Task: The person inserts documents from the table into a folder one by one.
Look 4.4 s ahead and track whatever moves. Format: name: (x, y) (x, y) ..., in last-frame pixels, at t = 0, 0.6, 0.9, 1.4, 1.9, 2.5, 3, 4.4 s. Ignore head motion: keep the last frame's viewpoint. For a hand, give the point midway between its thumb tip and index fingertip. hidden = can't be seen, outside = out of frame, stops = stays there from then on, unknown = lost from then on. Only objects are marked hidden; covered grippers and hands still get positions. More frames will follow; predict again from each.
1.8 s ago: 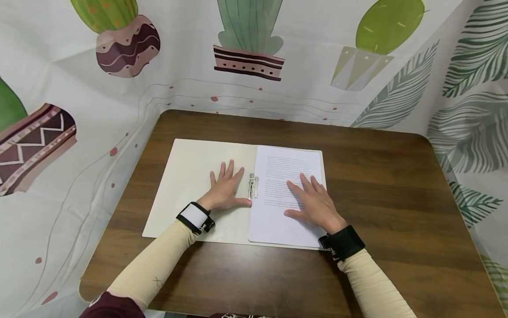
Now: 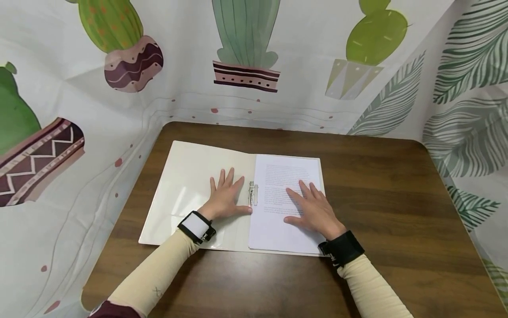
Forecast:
cream clip folder: (239, 201) (239, 201) (239, 201) (239, 201) (238, 202) (239, 201) (240, 201) (280, 198)
right hand: (284, 204) (284, 202) (285, 194) unknown

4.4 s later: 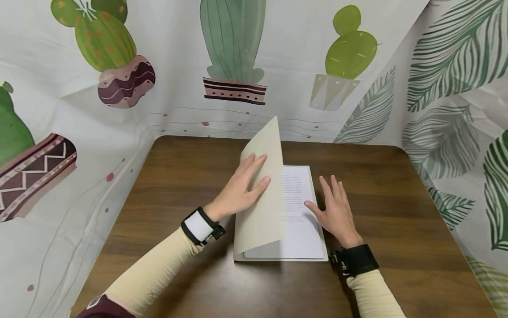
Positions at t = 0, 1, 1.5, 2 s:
cream clip folder: (271, 203) (282, 207) (281, 209) (280, 210)
left hand: (264, 166) (280, 194) (281, 199) (281, 201)

